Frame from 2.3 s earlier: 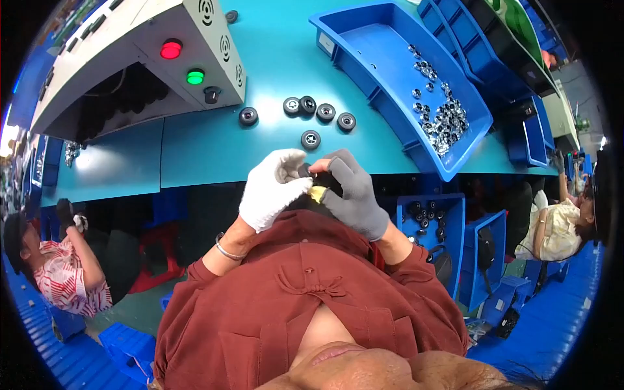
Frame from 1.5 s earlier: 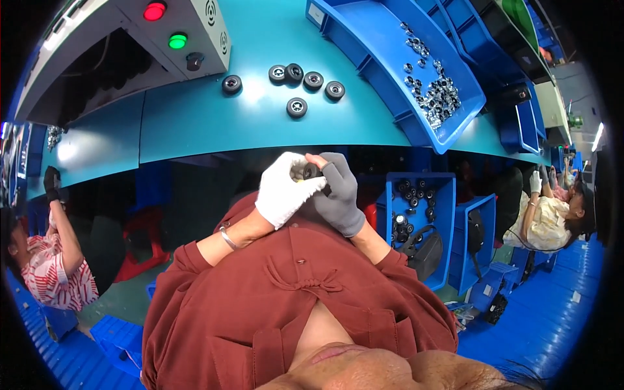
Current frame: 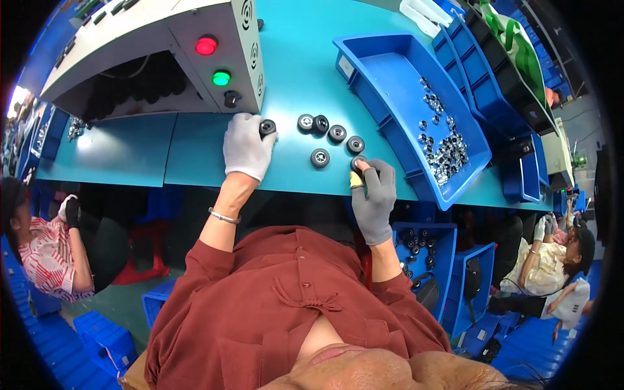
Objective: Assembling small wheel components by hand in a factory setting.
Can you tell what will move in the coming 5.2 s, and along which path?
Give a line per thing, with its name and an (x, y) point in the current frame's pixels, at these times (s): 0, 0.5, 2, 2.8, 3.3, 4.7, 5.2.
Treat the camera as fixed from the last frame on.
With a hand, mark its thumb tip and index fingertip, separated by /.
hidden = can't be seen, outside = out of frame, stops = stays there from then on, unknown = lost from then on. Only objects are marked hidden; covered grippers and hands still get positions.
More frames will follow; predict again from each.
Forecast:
small black wheel with chrome hub: (267, 128) (314, 183) (321, 218) (324, 216) (325, 218) (282, 137) (282, 137)
small black wheel with chrome hub: (355, 144) (355, 144) (355, 144) (355, 144) (355, 144) (343, 191) (328, 223)
left hand: (274, 137)/(262, 122) (314, 195)/(311, 168) (327, 233)/(325, 211) (319, 215)/(322, 217) (324, 217)/(324, 221) (346, 211)/(350, 178) (330, 233)/(335, 213)
right hand: (362, 177)/(362, 164) (308, 199)/(318, 175) (335, 209)/(317, 213) (333, 223)/(327, 215) (335, 222)/(328, 218) (340, 200)/(341, 178) (328, 232)/(317, 222)

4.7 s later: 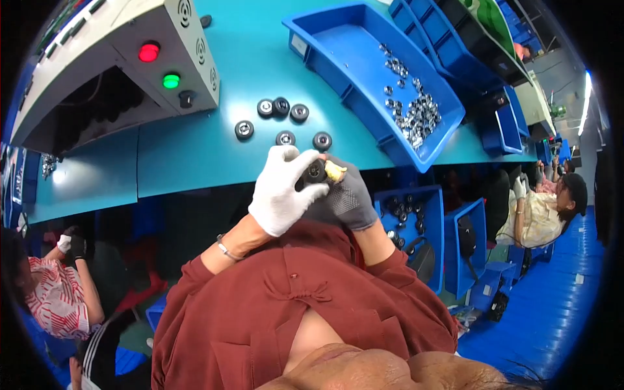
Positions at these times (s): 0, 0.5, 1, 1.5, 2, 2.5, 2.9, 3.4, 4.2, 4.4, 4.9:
small black wheel with chrome hub: (314, 172) (306, 206) (304, 208) (303, 207) (269, 150) (262, 133) stops
small black wheel with chrome hub: (299, 113) (299, 113) (299, 113) (299, 113) (299, 113) (313, 170) (311, 203) (307, 204) (310, 200) (305, 200) (305, 205)
left hand: (321, 191)/(319, 157) (310, 216)/(311, 195) (310, 219)/(310, 197) (308, 217)/(309, 182) (273, 158)/(268, 136) (317, 188)/(314, 148) (319, 214)/(317, 193) (310, 214)/(311, 191) (303, 208)/(299, 196) (304, 205)/(299, 196) (306, 212)/(302, 201)
right hand: (312, 182)/(309, 159) (307, 216)/(295, 207) (315, 201)/(304, 199) (312, 203)/(308, 204) (314, 119)/(307, 98) (316, 180)/(301, 158) (309, 212)/(298, 198) (304, 213)/(295, 206) (310, 199)/(313, 193) (310, 197)/(312, 196) (310, 195)/(308, 201)

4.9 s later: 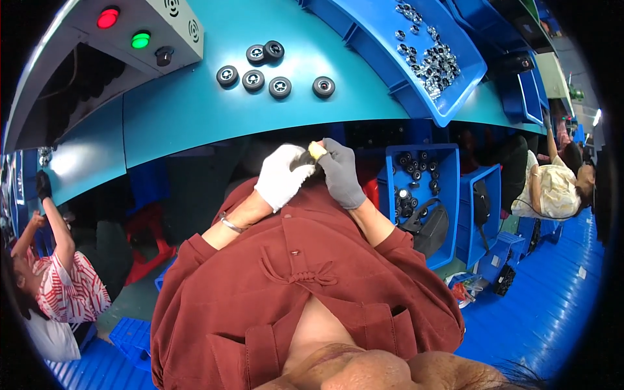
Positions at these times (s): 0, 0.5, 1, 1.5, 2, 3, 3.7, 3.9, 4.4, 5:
small black wheel with chrome hub: (307, 159) (321, 58) (314, 57) (307, 56) stops
small black wheel with chrome hub: (273, 51) (273, 51) (276, 49) (313, 118) (315, 155) (312, 159) (317, 148) (317, 149) (304, 151) (307, 157)
left hand: (309, 167)/(304, 155) (281, 120)/(277, 94) (283, 103)/(281, 87) (299, 121)/(309, 114) (309, 146)/(315, 152) (300, 150)/(313, 150) (303, 146)/(316, 149) (302, 152)/(309, 150) (306, 155)/(303, 150) (311, 166)/(306, 139)
right hand: (313, 148)/(311, 154) (332, 68)/(331, 58) (291, 58)/(281, 38) (317, 131)/(313, 104) (312, 165)/(310, 143) (311, 167)/(312, 150) (320, 158)/(310, 140) (331, 151)/(309, 144) (322, 163)/(313, 146) (320, 150)/(312, 153)

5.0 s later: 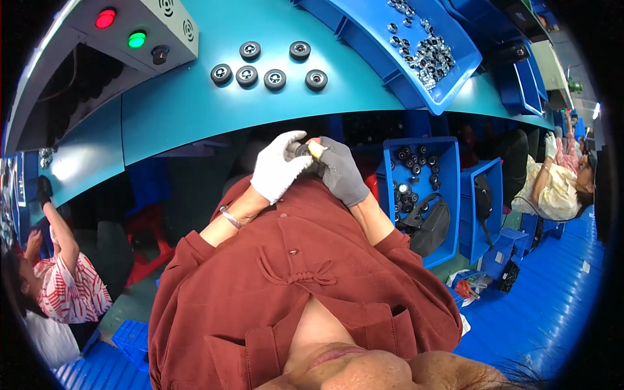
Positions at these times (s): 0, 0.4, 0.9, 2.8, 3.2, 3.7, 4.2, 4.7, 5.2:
small black wheel with chrome hub: (302, 152) (349, 99) (345, 74) stops
small black wheel with chrome hub: (250, 51) (250, 51) (255, 41) (300, 153) (302, 157) (302, 160) (304, 166) (303, 162) (301, 157)
left hand: (307, 161)/(301, 134) (279, 111)/(282, 86) (263, 47)/(258, 30) (287, 151)/(296, 151) (302, 164)/(304, 157) (294, 157)/(301, 159) (299, 168)/(303, 171) (297, 163)/(302, 165) (292, 156)/(299, 159)
right hand: (315, 144)/(307, 148) (358, 107)/(362, 101) (350, 87)/(347, 76) (303, 162)/(296, 141) (315, 153)/(307, 154) (312, 162)/(299, 146) (307, 171)/(296, 160) (314, 162)/(304, 160) (308, 166)/(304, 153)

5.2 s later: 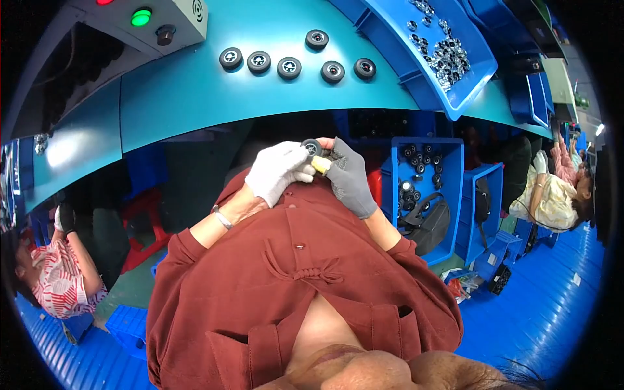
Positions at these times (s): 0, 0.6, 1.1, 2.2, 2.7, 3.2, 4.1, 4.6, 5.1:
small black wheel with chrome hub: (310, 149) (310, 149) (374, 96) hidden hidden hidden hidden hidden hidden
small black wheel with chrome hub: (289, 68) (289, 68) (289, 68) (322, 111) (357, 137) hidden hidden hidden hidden
left hand: (301, 148)/(308, 151) (298, 147)/(303, 150) (283, 107)/(263, 60) (307, 103)/(301, 74) (366, 144)/(365, 129) (376, 114)/(374, 99) (243, 120)/(253, 108) (234, 126)/(240, 118) (121, 44)/(117, 40)
right hand: (318, 159)/(313, 145) (313, 162)/(311, 141) (368, 105)/(375, 81) (352, 91)/(323, 73) (323, 134)/(329, 120) (345, 117)/(351, 107) (459, 11)/(451, 11) (400, 41)/(393, 25) (438, 18)/(438, 15)

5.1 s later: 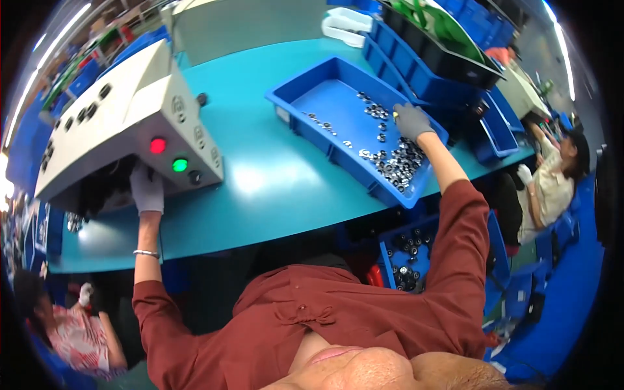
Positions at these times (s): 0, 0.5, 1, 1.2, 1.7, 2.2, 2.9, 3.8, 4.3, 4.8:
black rubber tire: hidden hidden hidden hidden hidden (225, 231) (289, 206) (290, 205) (288, 207) (297, 202)
chrome wheel hub: hidden hidden hidden hidden hidden hidden (379, 172) (311, 200) (309, 203) (303, 201)
left hand: (156, 167)/(152, 161) (187, 151)/(179, 140) (179, 157)/(173, 148) (165, 164)/(159, 156) (161, 173)/(150, 164) (233, 235)/(222, 219) (278, 213)/(293, 195) (298, 215)/(278, 193) (297, 215)/(282, 199) (289, 203)/(297, 195)
right hand: (396, 115)/(396, 112) (369, 111)/(366, 101) (356, 140)/(359, 140) (309, 118)/(304, 109) (351, 155)/(349, 147) (390, 179)/(392, 169) (380, 180)/(377, 162) (315, 201)/(310, 194) (316, 205)/(309, 197) (310, 204)/(305, 193)

